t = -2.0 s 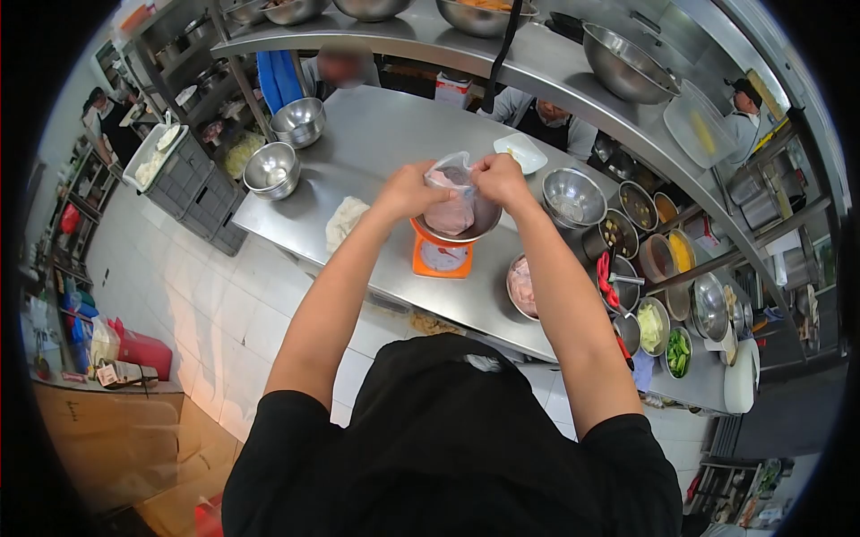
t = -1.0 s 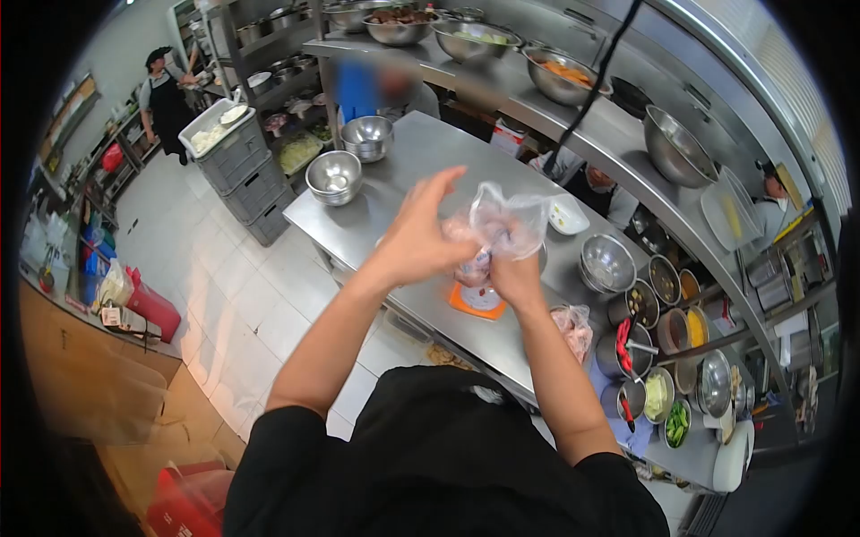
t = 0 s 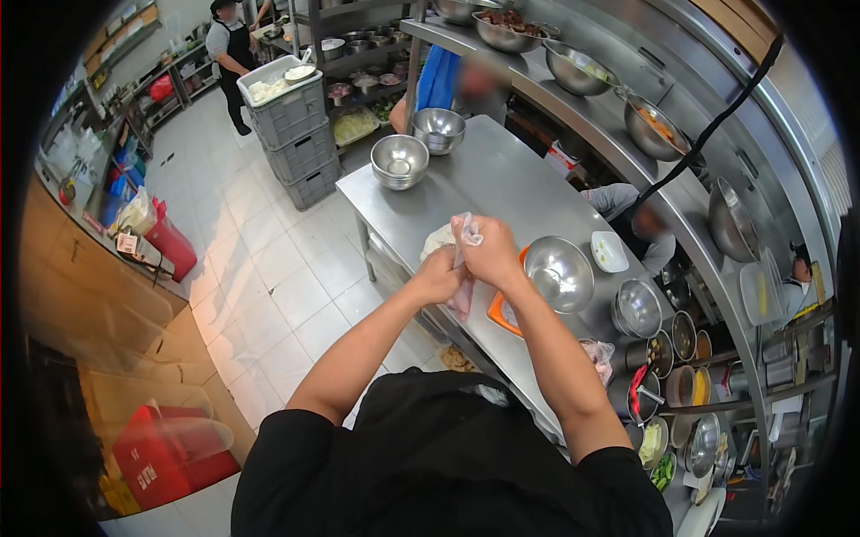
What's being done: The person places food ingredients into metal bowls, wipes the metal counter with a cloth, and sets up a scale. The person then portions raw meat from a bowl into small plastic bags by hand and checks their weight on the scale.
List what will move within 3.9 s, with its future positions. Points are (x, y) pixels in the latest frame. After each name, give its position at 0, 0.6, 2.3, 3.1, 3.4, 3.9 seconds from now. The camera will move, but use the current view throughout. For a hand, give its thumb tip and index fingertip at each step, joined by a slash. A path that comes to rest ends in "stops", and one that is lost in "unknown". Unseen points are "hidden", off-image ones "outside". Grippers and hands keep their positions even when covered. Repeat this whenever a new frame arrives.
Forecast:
small plastic bag of raw meat: (461, 279) (440, 310) (521, 323) (443, 293) (446, 285) (446, 285)
left hand: (471, 262)/(469, 266) (457, 277)/(462, 267) (497, 285)/(503, 281) (433, 271)/(434, 273) (445, 266)/(450, 264) (444, 264)/(445, 267)
right hand: (451, 225)/(461, 236) (458, 272)/(428, 247) (486, 266)/(487, 273) (441, 269)/(441, 281) (444, 271)/(447, 270) (446, 267)/(447, 261)

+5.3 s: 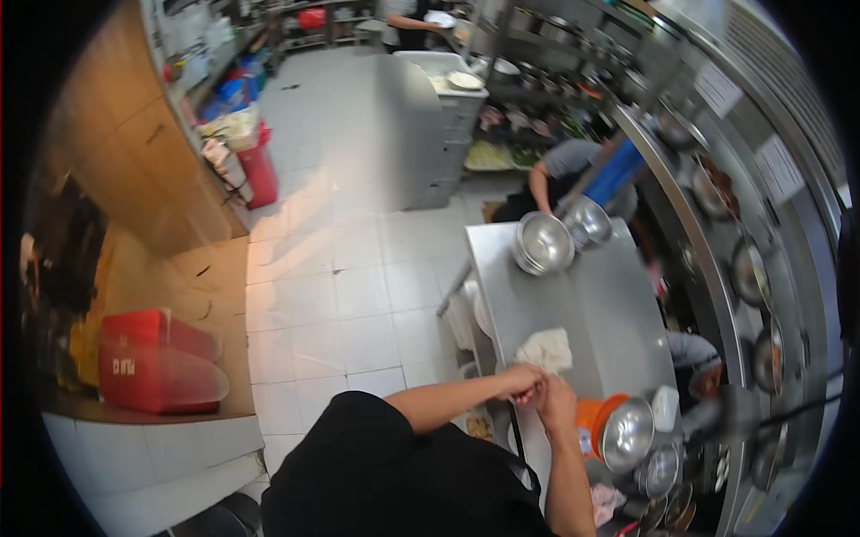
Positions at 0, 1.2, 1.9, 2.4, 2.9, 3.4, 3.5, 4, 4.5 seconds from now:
small plastic bag of raw meat: (529, 397) (577, 366) (588, 379) stops
small clear plastic bag: hidden hidden hidden outside outside (570, 532) (573, 527) (578, 512) (579, 514)
left hand: (542, 372)/(542, 383) (583, 367)/(581, 344) (560, 534)/(561, 532) outside (540, 536)/(572, 521) (579, 521)/(582, 516) (581, 515)/(584, 509) (581, 504)/(586, 496) (589, 502)/(587, 499)
right hand: (544, 380)/(545, 380) (591, 473)/(606, 458) outside outside outside outside/(605, 535) (607, 527)/(609, 523) (619, 522)/(622, 520) (598, 519)/(603, 513)

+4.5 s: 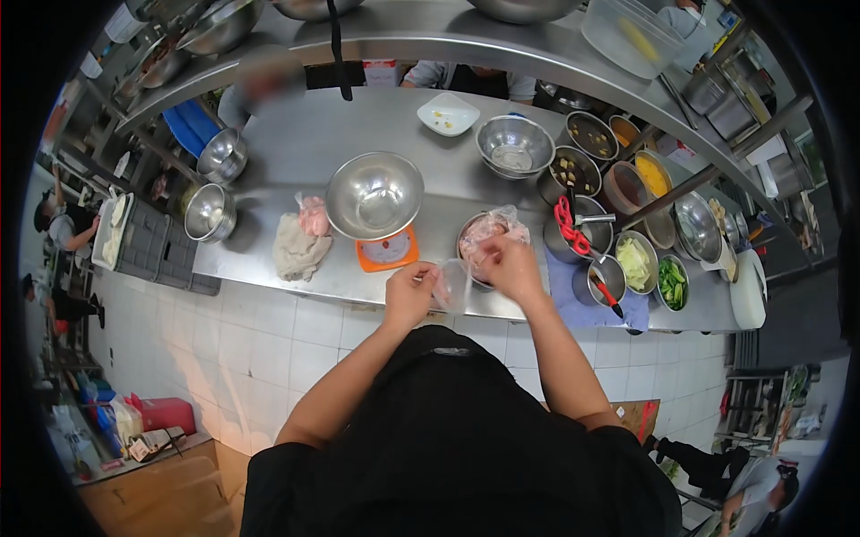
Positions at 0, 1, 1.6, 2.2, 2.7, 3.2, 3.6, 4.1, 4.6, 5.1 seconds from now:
right hand: (481, 262)/(479, 252) (463, 275)/(462, 267) (498, 239)/(505, 225) (495, 232)/(494, 227) (506, 240)/(503, 230) (455, 266)/(458, 254) (517, 259)/(507, 244) (518, 265)/(514, 255) (519, 250)/(523, 241) (514, 249)/(511, 234)

